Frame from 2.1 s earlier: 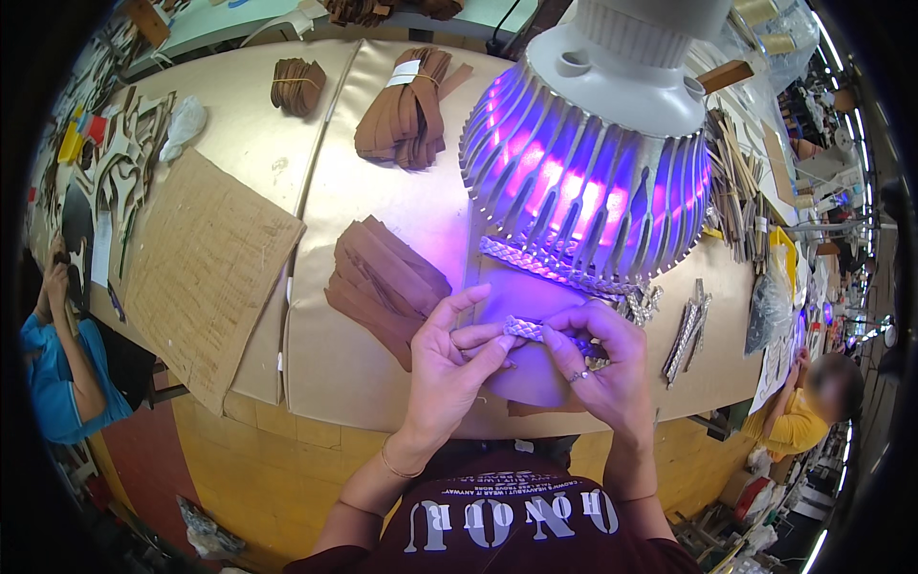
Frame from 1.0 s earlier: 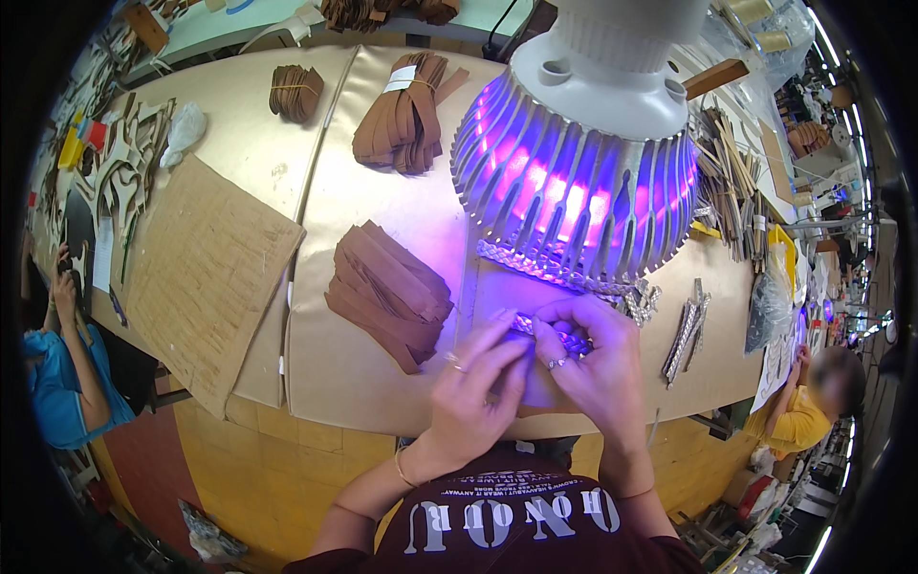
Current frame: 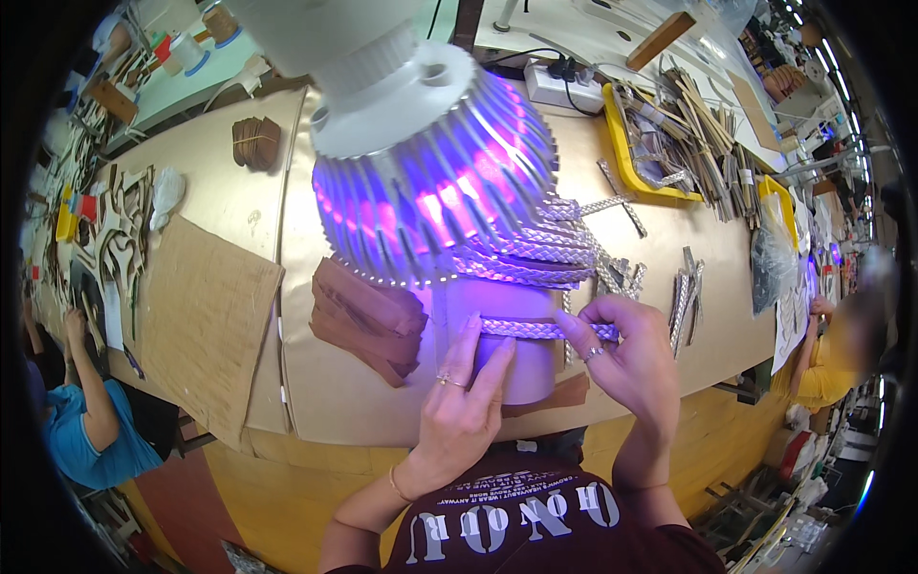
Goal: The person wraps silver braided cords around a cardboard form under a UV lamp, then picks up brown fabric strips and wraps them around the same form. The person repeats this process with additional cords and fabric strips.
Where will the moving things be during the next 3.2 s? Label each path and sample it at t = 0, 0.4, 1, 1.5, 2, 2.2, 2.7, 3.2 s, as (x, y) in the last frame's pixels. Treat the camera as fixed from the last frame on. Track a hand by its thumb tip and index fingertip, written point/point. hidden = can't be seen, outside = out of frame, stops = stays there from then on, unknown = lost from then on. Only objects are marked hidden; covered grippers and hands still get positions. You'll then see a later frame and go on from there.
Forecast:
silver braided cord: (546, 330) (541, 331) (522, 331) (506, 332) (512, 337) (507, 339) (500, 342) (503, 270)
left hand: (495, 370)/(507, 343) (486, 374)/(504, 340) (478, 375)/(496, 340) (518, 396)/(515, 342) (524, 406)/(512, 348) (524, 405)/(509, 348) (527, 407)/(503, 351) (528, 369)/(484, 296)
right hand: (563, 321)/(586, 330) (559, 320)/(579, 332) (536, 320)/(551, 330) (536, 326)/(551, 336) (548, 324)/(550, 335) (543, 326)/(547, 337) (533, 328)/(543, 337) (571, 273)/(580, 289)

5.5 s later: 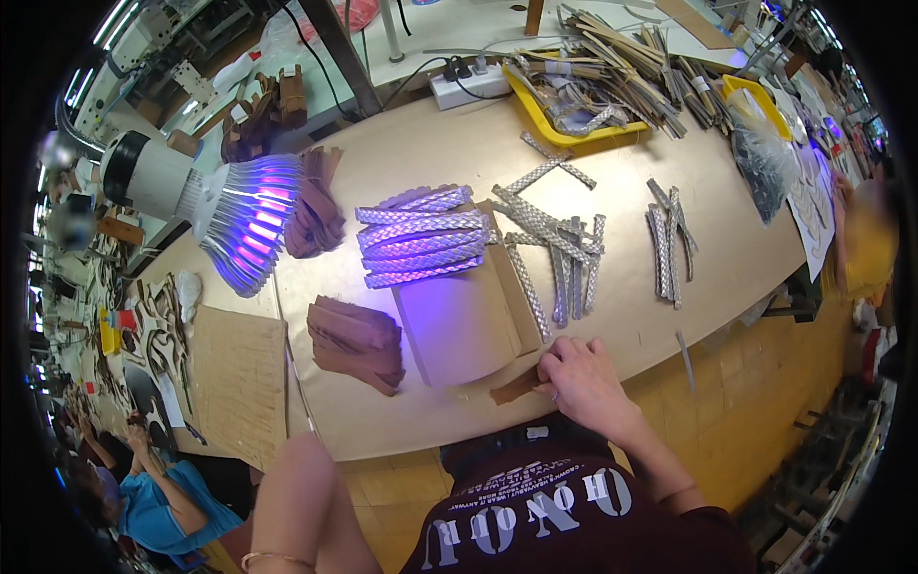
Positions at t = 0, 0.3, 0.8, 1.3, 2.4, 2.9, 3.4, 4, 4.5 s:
brown fabric strip: (528, 382) (526, 382) (545, 368) (553, 365) (540, 374) (541, 373) (533, 376) (538, 374) (541, 372)
right hand: (542, 390)/(548, 374) (540, 389)/(547, 375) (552, 395)/(556, 383) (581, 429)/(589, 419) (564, 333)/(557, 333) (550, 328)/(545, 329) (534, 338)/(530, 335) (551, 324)/(549, 319) (562, 325)/(557, 321)

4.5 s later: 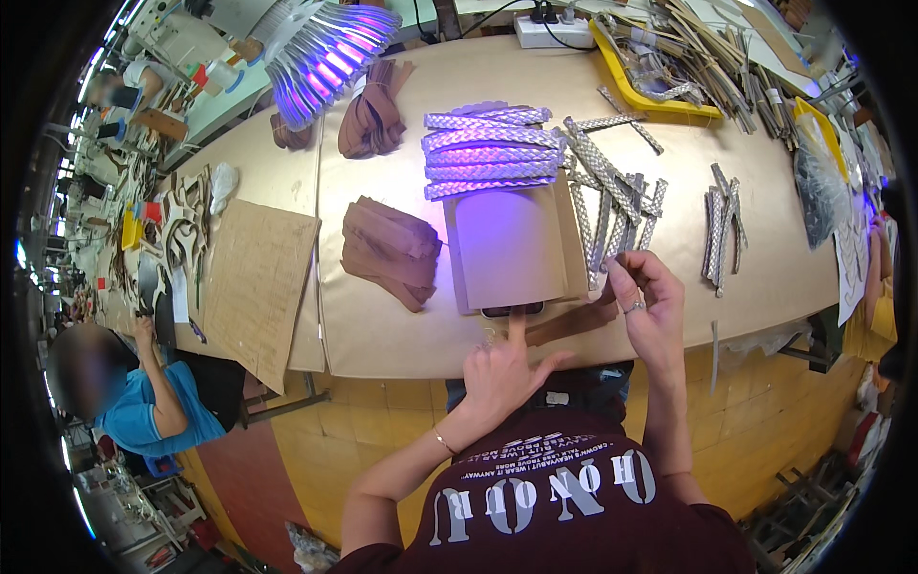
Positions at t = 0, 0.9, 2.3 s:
left hand: (569, 356)/(512, 297) (573, 326)/(499, 277) (588, 315)/(520, 274)

